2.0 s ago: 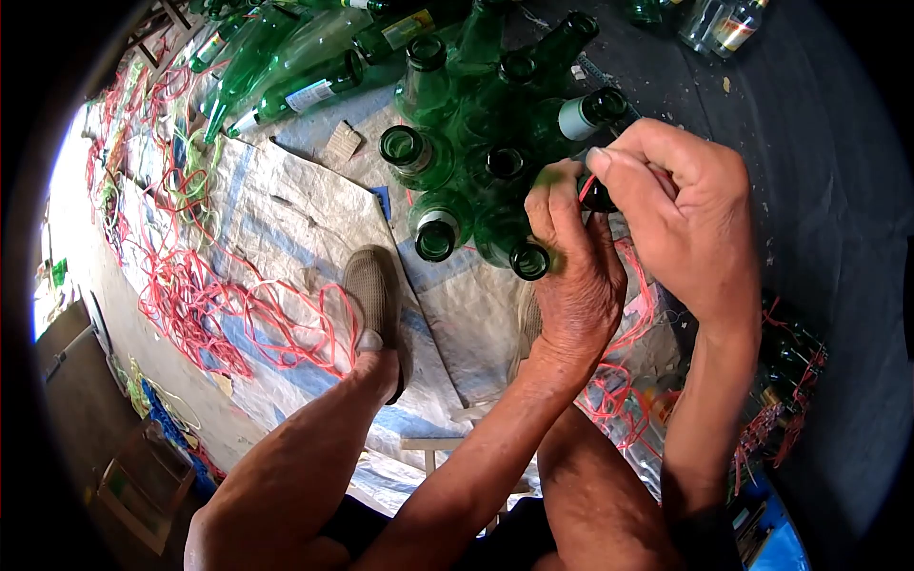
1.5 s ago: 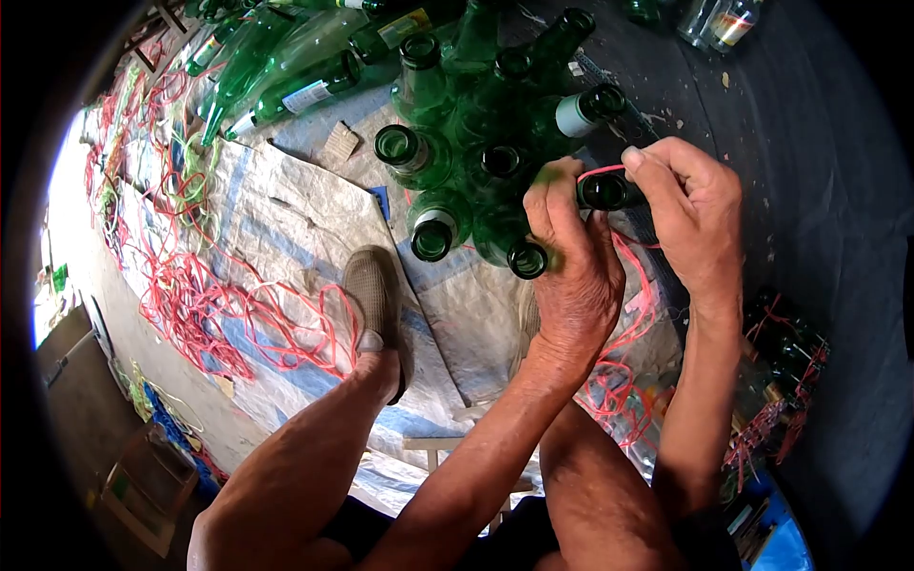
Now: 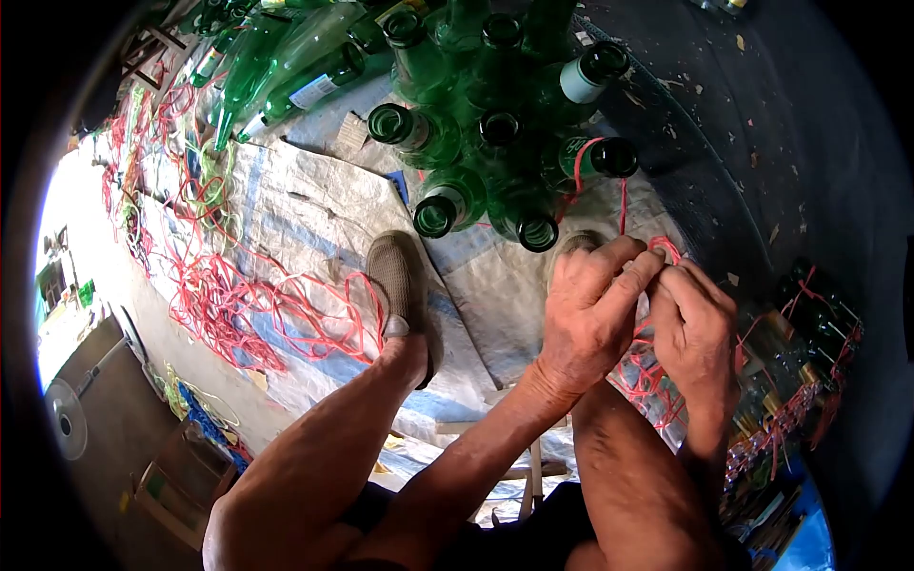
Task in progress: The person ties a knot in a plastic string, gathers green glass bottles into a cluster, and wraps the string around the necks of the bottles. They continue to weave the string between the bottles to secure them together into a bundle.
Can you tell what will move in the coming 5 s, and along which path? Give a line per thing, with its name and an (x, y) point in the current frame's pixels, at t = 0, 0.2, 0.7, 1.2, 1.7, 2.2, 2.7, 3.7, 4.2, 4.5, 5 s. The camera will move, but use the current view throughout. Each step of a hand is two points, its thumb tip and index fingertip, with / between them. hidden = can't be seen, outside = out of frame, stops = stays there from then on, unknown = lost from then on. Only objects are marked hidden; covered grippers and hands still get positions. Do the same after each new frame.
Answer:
red plastic string: (654, 246) (668, 255) (635, 283) (616, 285) (641, 283) (653, 252) (559, 32) (284, 164) (311, 73) (308, 78) (315, 74)
left hand: (626, 281)/(654, 256) (619, 279)/(634, 260) (586, 281)/(585, 269) (550, 282)/(550, 273) (509, 265)/(521, 252) (487, 263)/(503, 255) (470, 259)/(494, 256) (467, 267)/(492, 260) (471, 266)/(488, 253) (464, 265)/(483, 250) (446, 255)/(473, 246)
right hand: (664, 284)/(664, 284) (661, 284)/(662, 282) (699, 282)/(702, 282) (687, 289)/(692, 279) (726, 266)/(698, 286) (774, 252)/(775, 256) outside (218, 88)/(238, 70) (204, 36)/(249, 2) (254, 13)/outside (294, 5)/outside

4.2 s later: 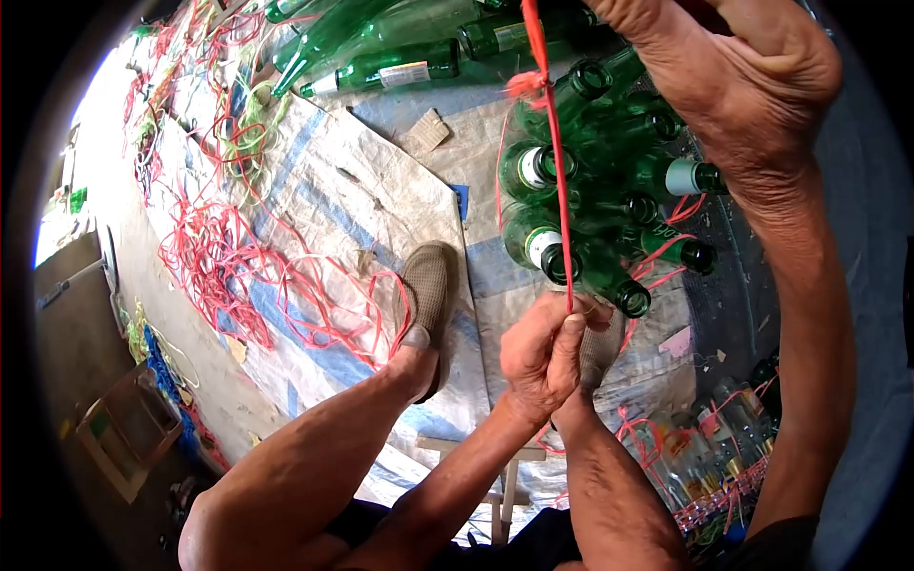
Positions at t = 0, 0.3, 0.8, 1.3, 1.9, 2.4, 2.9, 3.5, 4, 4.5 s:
red plastic string: (546, 89) (521, 85) (515, 80) (552, 95) (559, 80) (566, 83) (633, 53) (644, 56) (663, 56) (659, 50)
left hand: (574, 314)/(586, 305) (566, 311)/(578, 301) (555, 298)/(572, 295) (551, 289)/(573, 288) (554, 283)/(571, 291) stops
right hand: outside outside outside/(600, 1) (589, 22)/(644, 27) (635, 21)/(672, 41) (685, 59)/(713, 90) (716, 54)/(746, 84) (729, 62)/(756, 91) (749, 59)/(802, 106) (738, 42)/(783, 78)

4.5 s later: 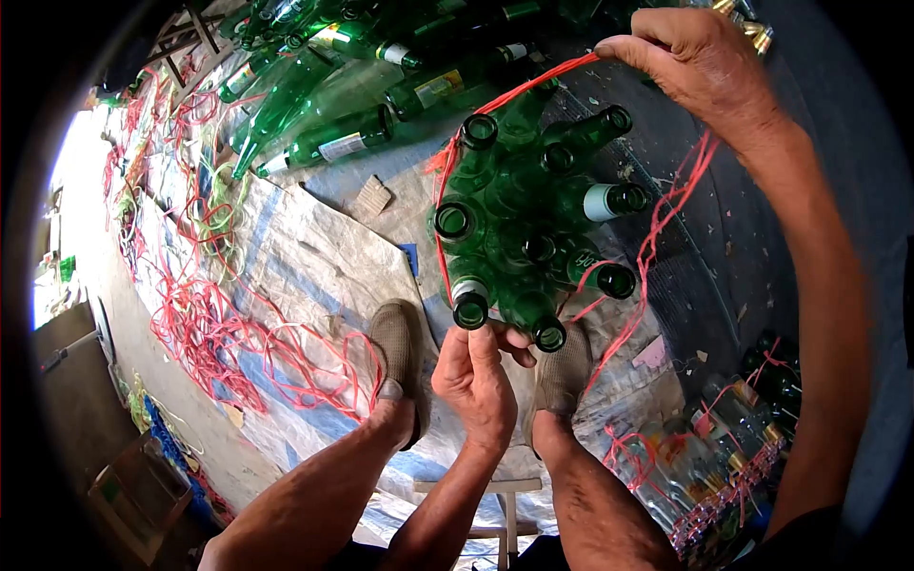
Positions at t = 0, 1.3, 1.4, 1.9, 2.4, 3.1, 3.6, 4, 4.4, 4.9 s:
red plastic string: (526, 86) (503, 99) (504, 99) (506, 101) (632, 168) (631, 175) (635, 241) stops
left hand: (478, 323)/(500, 326) (471, 325)/(501, 332) (475, 326)/(495, 328) (575, 359)/(569, 322) (609, 303)/(575, 259) (603, 288)/(581, 253) stops
right hand: (610, 45)/(669, 64) (626, 125)/(619, 132) (626, 139)/(620, 147) (635, 162)/(626, 171) (646, 223)/(640, 221) (634, 253)/(636, 243) (640, 279)/(639, 263) (632, 305)/(633, 293) (621, 314)/(622, 298) (625, 318)/(624, 304)

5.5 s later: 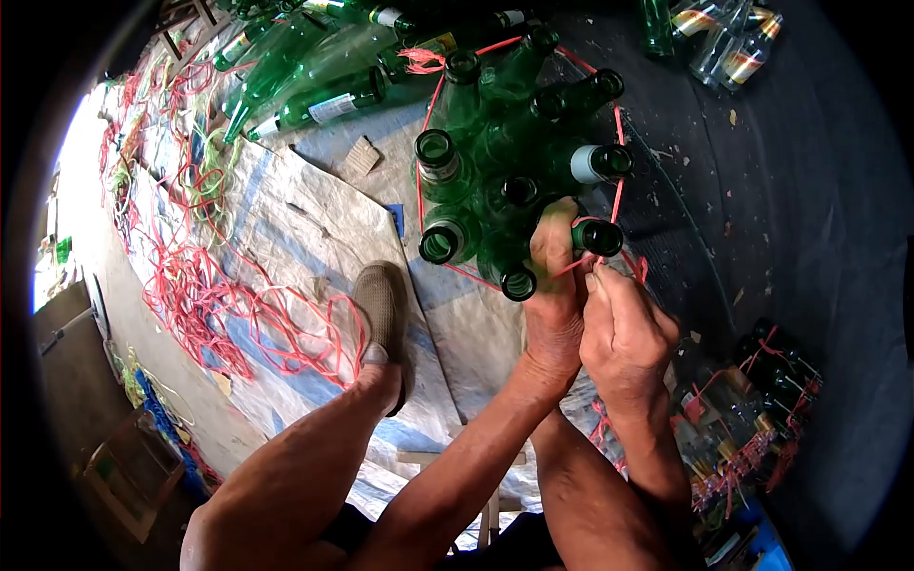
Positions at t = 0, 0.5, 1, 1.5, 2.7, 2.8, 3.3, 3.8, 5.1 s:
red plastic string: (618, 200) (618, 199) (617, 199) (568, 265) (617, 197) (618, 201) (613, 256) (614, 275) (574, 251)
left hand: (585, 246)/(570, 205) (579, 249)/(568, 207) (592, 266)/(578, 228) (583, 255)/(582, 238) (582, 249)/(569, 210) (582, 247)/(568, 208) (584, 256)/(561, 210) (583, 304)/(572, 267) (577, 276)/(579, 267)
right hand: (601, 283)/(600, 268) (587, 291)/(584, 280) (574, 283)/(578, 277) (569, 220)/(568, 220) (619, 214)/(634, 226) (627, 226)/(631, 239) (619, 268)/(606, 268) (611, 308)/(606, 310) (606, 422)/(616, 410)

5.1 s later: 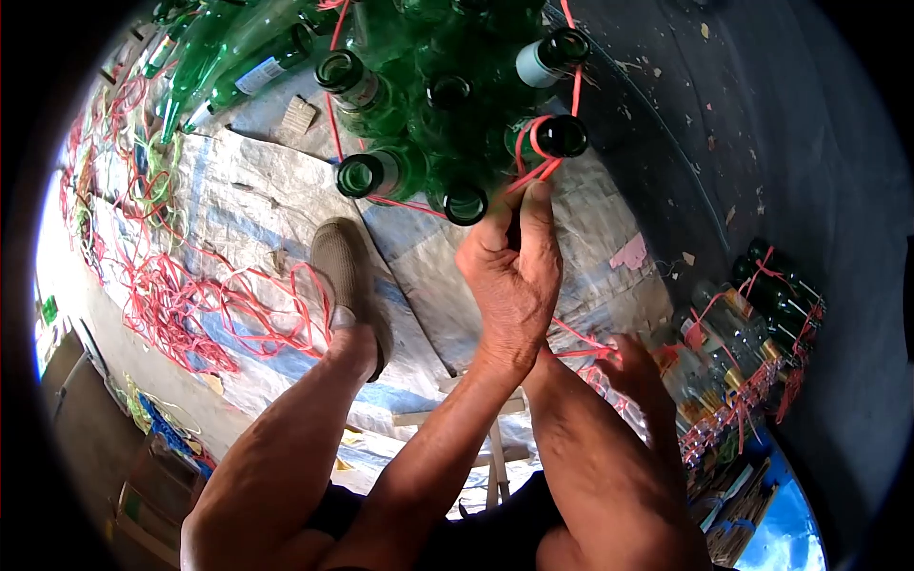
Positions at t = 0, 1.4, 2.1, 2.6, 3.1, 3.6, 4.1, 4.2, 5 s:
red plastic string: (540, 171) (433, 210) (509, 164) (495, 176) (497, 149) (495, 117) (498, 97) (490, 99) (434, 101)
left hand: (538, 191)/(539, 180) (508, 213)/(501, 228) (503, 208)/(509, 224) (506, 206)/(525, 206) (522, 200)/(542, 197) (514, 193)/(546, 187) (523, 190)/(549, 182) (518, 188)/(549, 186) (525, 190)/(553, 189)
right hand: (603, 358)/(612, 343) (516, 168)/(514, 167) (509, 159)/(500, 157) (496, 159)/(484, 147) (490, 99)/(494, 77) (522, 80)/(515, 51) (508, 77)/(477, 42) (495, 80)/(460, 49) (463, 106)/(391, 58)

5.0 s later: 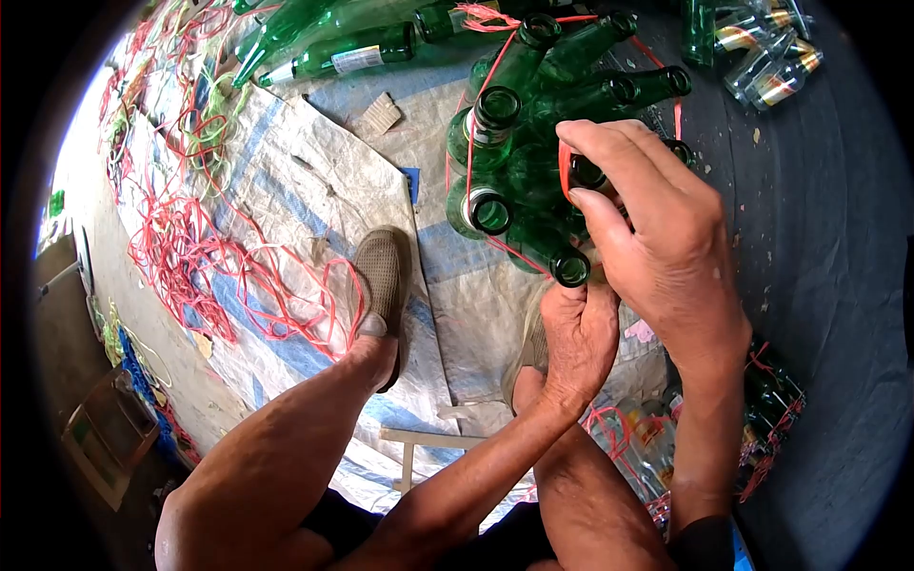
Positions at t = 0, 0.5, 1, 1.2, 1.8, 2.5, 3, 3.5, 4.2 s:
red plastic string: (564, 168) (554, 172) (589, 212) (590, 214) (611, 230) (629, 247) (612, 233) (605, 234) (594, 224)
left hand: (603, 265)/(623, 268) (594, 275)/(610, 301) (580, 289)/(590, 284) (584, 288)/(587, 281) (596, 315)/(580, 331) (567, 267)/(551, 263) (565, 242)/(529, 248) (547, 258)/(544, 254) (524, 262)/(532, 248)
right hand: (602, 191)/(574, 132) (588, 189)/(575, 147) (635, 250)/(603, 151) (628, 252)/(605, 148) (635, 266)/(634, 177) (628, 268)/(621, 181) (612, 253)/(620, 180) (607, 254)/(622, 177) (603, 255)/(616, 175)

